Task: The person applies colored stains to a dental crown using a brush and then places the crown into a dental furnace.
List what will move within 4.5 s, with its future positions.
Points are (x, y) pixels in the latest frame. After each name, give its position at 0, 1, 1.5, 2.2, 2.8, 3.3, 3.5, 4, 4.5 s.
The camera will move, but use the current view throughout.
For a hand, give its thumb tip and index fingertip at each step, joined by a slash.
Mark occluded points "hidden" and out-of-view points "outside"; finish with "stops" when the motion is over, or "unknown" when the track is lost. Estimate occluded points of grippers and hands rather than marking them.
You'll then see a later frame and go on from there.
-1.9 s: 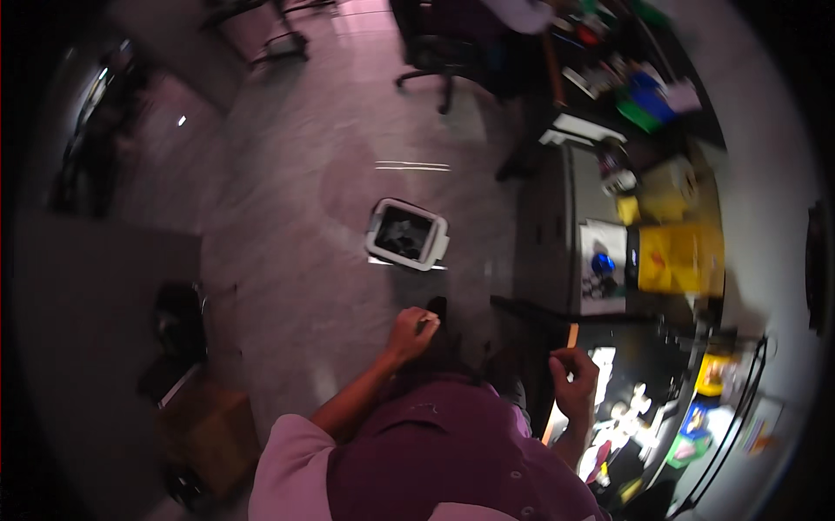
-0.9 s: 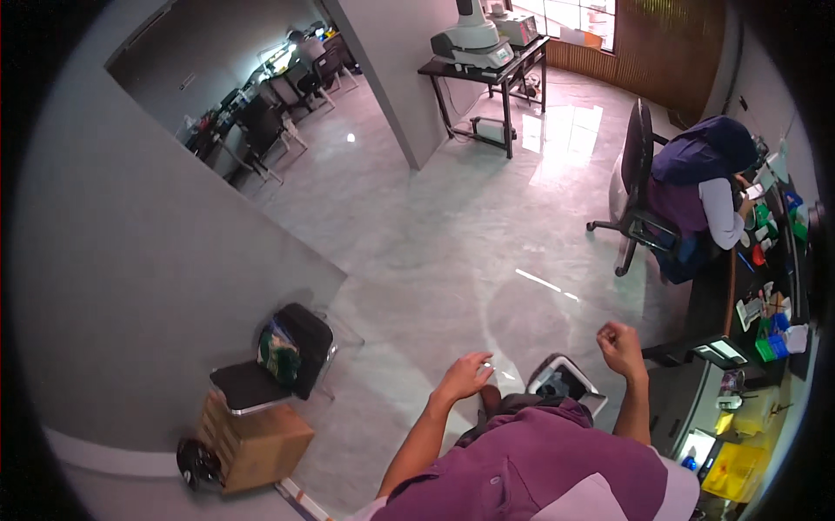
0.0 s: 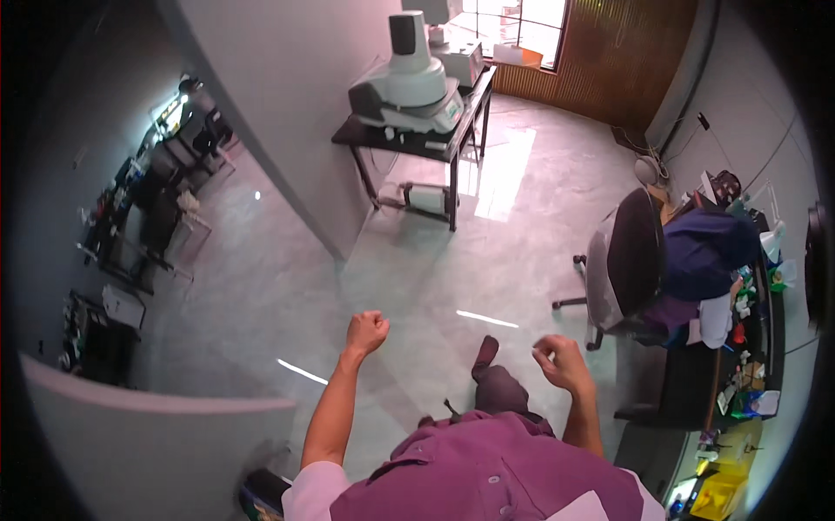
metal tweezers: hidden hidden hidden (484, 91) (501, 49) (490, 34) (476, 31) (452, 28) (452, 29)
left hand: (388, 325)/(380, 331) (487, 167)/(485, 170) (475, 111)/(471, 108) (495, 95)/(496, 90) (519, 58)/(519, 53) (481, 114)/(480, 121) stops
right hand: (534, 354)/(536, 351) (578, 123)/(579, 123) (578, 89)/(578, 88) (543, 66)/(542, 66) (509, 49)/(510, 54) (497, 33)/(497, 39) (482, 30)/(481, 34) (457, 29)/(454, 29) (456, 29)/(453, 29)

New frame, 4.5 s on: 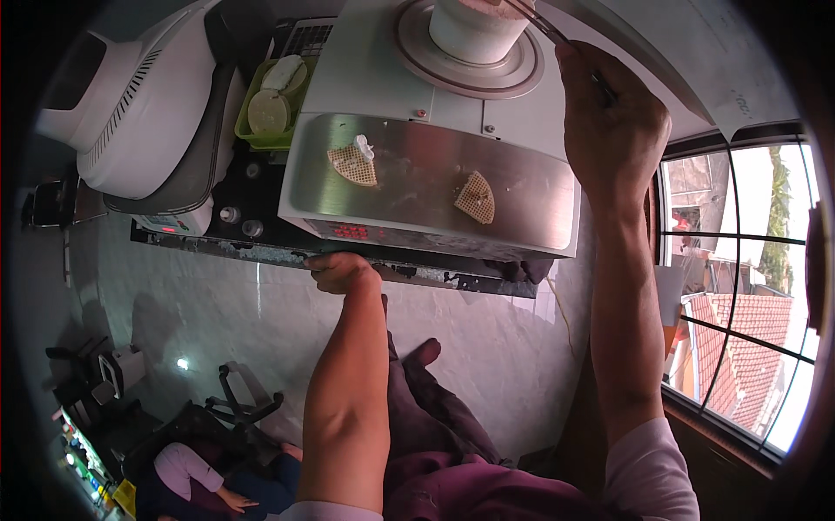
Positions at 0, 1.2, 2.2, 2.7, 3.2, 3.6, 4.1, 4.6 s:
metal tweezers: (553, 34) (573, 54) (542, 260) (550, 267) (533, 261) (526, 258) stops
small honeycomb firing tray: (487, 5) (512, 5) (530, 204) stops
left hand: (305, 263)/(328, 261) (305, 261)/(327, 261) (300, 263)/(326, 262) (296, 263)/(323, 264) (288, 261)/(311, 263) stops
right hand: (563, 52)/(570, 47) (593, 85)/(597, 80) (547, 292)/(569, 272) (554, 296)/(577, 278) (533, 291)/(548, 279) (525, 289)/(543, 275) unknown

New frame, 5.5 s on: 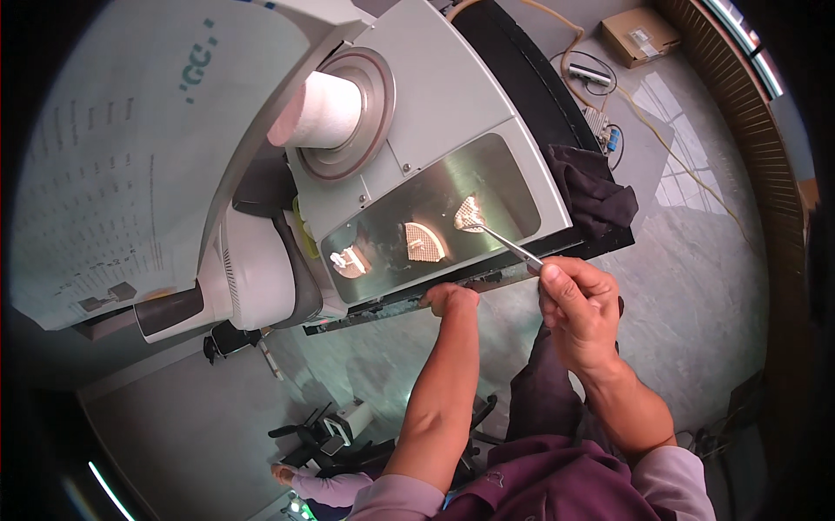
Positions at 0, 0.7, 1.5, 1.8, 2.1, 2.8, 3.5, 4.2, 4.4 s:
metal tweezers: (515, 249) (522, 248) (517, 265) (516, 268) (518, 267) (520, 254) (521, 251) (520, 267) (524, 272)
dental crown: (478, 221) (483, 223) (469, 238) (469, 238) (469, 238) (481, 226) (481, 224) (472, 248) (472, 248)
right hand: (549, 270)/(534, 272) (557, 265)/(536, 269) (542, 287)/(547, 269) (543, 289)/(549, 272) (545, 290)/(550, 274) (549, 281)/(551, 267) (546, 275)/(549, 265) (543, 283)/(548, 266) (545, 286)/(550, 271)

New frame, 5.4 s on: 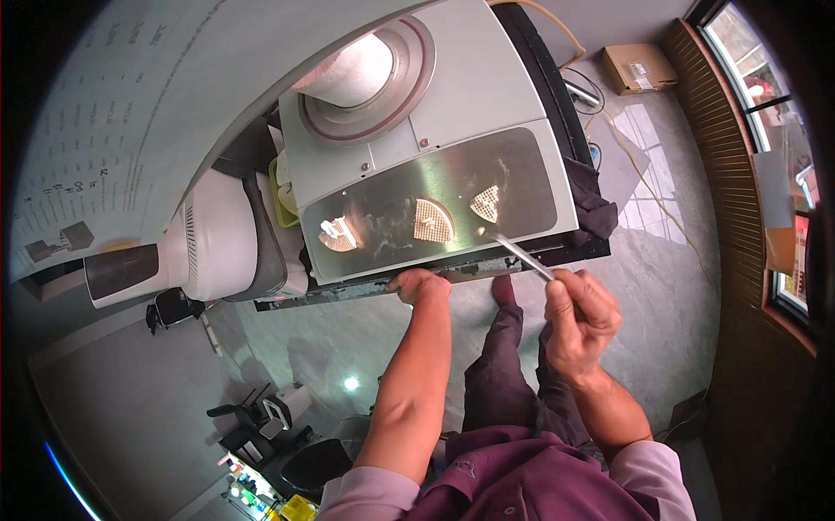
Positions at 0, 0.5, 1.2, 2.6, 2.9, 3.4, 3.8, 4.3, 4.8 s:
metal tweezers: (527, 259) (566, 230) (602, 213) (591, 234) (570, 237) (604, 225) (613, 229) (607, 203) (587, 234)
dental crown: (481, 231) (528, 195) (573, 175) (562, 213) (536, 208) (552, 195) (565, 184) (583, 169) (562, 207)
left hand: (388, 288)/(414, 278) (389, 288)/(413, 278) (389, 287)/(413, 277) (406, 273)/(429, 278) (515, 292)/(504, 266) (553, 273)/(542, 215) (554, 281)/(539, 217) (476, 304)/(477, 283) (434, 323)/(429, 307)
right hand: (564, 269)/(562, 262) (577, 270)/(570, 270) (604, 260)/(595, 257) (609, 266)/(599, 255) (589, 263)/(580, 254) (614, 258)/(601, 246) (611, 264)/(598, 255) (605, 248)/(592, 236) (584, 271)/(572, 259)

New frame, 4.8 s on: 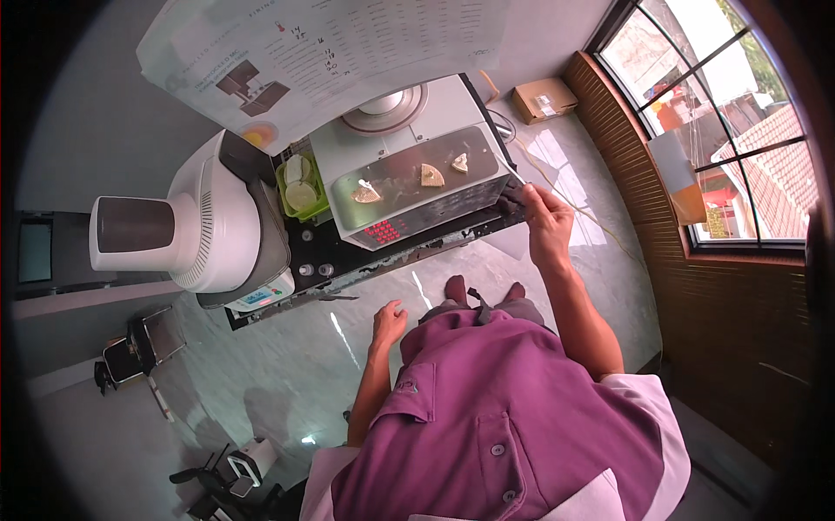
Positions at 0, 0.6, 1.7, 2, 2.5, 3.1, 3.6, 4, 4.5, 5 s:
metal tweezers: (515, 175) (535, 231) (569, 233) (589, 196) (399, 306) (180, 347) (160, 398) (149, 428) (139, 456) (166, 501)
dental crown: (500, 159) (511, 205) hidden hidden hidden (169, 348) (164, 409) (163, 452) (166, 486) (170, 507)
left hand: (406, 311)/(399, 301) (404, 309)/(398, 299) (399, 321)/(393, 313) (404, 359)/(397, 354) (404, 391)/(397, 387) (270, 431)/(267, 427) (251, 445)/(252, 444) (245, 468)/(248, 467) (146, 516)/(143, 509) outside/(169, 518)
right hand: (519, 193)/(511, 194) (554, 244)/(536, 246) (574, 237)/(566, 244) (579, 206)/(571, 212) (421, 288)/(427, 299) (191, 346)/(200, 355) (151, 390)/(154, 391) (144, 424)/(146, 425) (139, 454)/(141, 454) (164, 498)/(166, 498)

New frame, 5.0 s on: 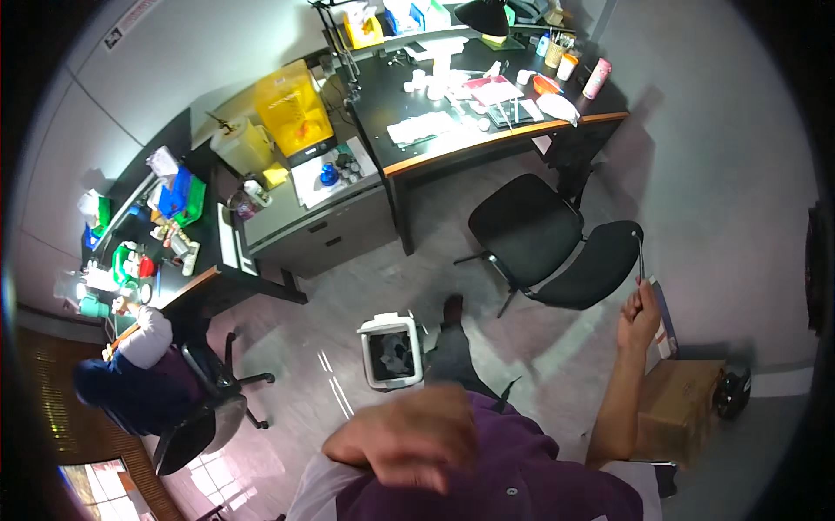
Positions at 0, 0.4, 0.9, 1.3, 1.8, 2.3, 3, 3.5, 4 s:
metal tweezers: (641, 264) (574, 155) (491, 143) (485, 138) (487, 136) (501, 146) (494, 123) (491, 133) (488, 134)
dental crown: (634, 234) (561, 138) (473, 140) (471, 137) (476, 136) (484, 145) (481, 124) (474, 135) (477, 134)
left hand: (442, 471)/(450, 458) (388, 170)/(369, 162) (387, 158)/(366, 161) stops
right hand: (639, 285)/(631, 284) (574, 171)/(569, 170) (504, 145)/(496, 148) (497, 139)/(486, 141) (498, 138)/(487, 137) (517, 144)/(512, 146) (503, 123)/(503, 120) (499, 130)/(493, 136) (498, 134)/(487, 135)

